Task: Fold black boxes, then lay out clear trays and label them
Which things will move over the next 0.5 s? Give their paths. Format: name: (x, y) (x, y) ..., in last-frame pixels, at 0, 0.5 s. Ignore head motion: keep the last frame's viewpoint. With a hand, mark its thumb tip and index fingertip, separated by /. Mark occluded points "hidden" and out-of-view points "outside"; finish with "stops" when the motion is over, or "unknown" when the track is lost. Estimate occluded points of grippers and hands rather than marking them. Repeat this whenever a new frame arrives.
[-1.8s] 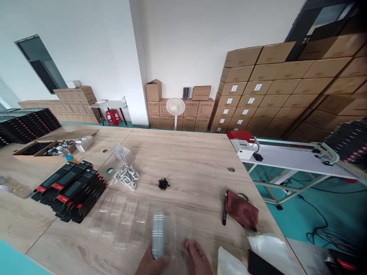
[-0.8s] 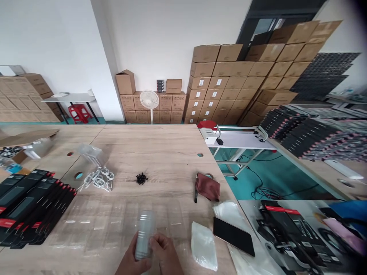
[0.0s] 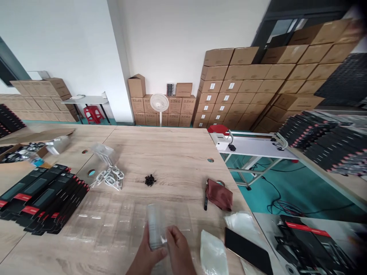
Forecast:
stack of clear plastic trays: (155, 227) (148, 232)
left hand: (161, 247)/(157, 223) (156, 253)/(160, 237)
right hand: (167, 226)/(170, 235) (164, 229)/(164, 240)

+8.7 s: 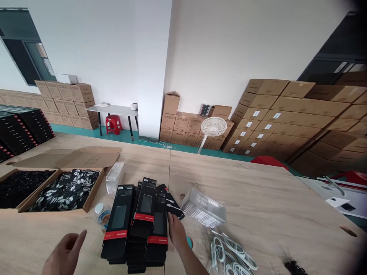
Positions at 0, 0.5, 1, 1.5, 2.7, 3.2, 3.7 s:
flat black box with red stripe: (171, 203) (164, 194) (180, 212) (188, 241) (158, 215) stops
clear bag of barcode labels: (204, 208) (204, 208) (204, 208) (204, 208) (184, 212) (183, 216) (178, 216)
left hand: (90, 230)/(84, 238) (151, 230)/(158, 206) (172, 229)/(163, 200) (195, 271)/(212, 265) (139, 247)/(157, 232) (140, 249)/(157, 235) (142, 246)/(158, 231)
right hand: (170, 210)/(167, 210) (167, 209)/(172, 197) (177, 229)/(192, 206) (200, 248)/(191, 238) (200, 219)/(191, 199) (202, 227)/(194, 204) (193, 229)/(185, 200)

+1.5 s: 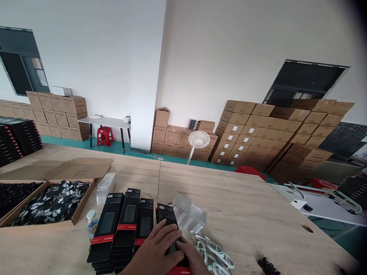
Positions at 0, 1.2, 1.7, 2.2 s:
flat black box with red stripe: (169, 233) (145, 218) stops
clear bag of barcode labels: (190, 215) (171, 218) (170, 222) (165, 222)
left hand: (173, 254)/(186, 247) (128, 249)/(144, 234) (128, 250)/(144, 236) (131, 247)/(146, 232)
right hand: (178, 236)/(172, 231) (184, 222)/(177, 204) (186, 230)/(179, 208) (177, 232)/(171, 206)

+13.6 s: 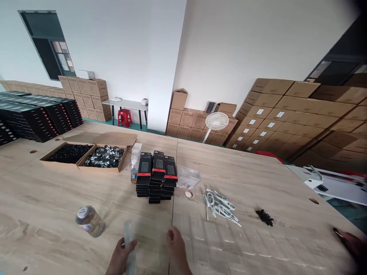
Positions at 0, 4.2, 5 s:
stack of clear plastic trays: (130, 246) (106, 222) (94, 211)
clear plastic tray: (162, 241) (117, 196) (117, 196)
left hand: (136, 235)/(133, 237) (101, 236)/(108, 212) (91, 208)/(101, 198)
right hand: (162, 234)/(162, 233) (122, 238)/(128, 218) unknown

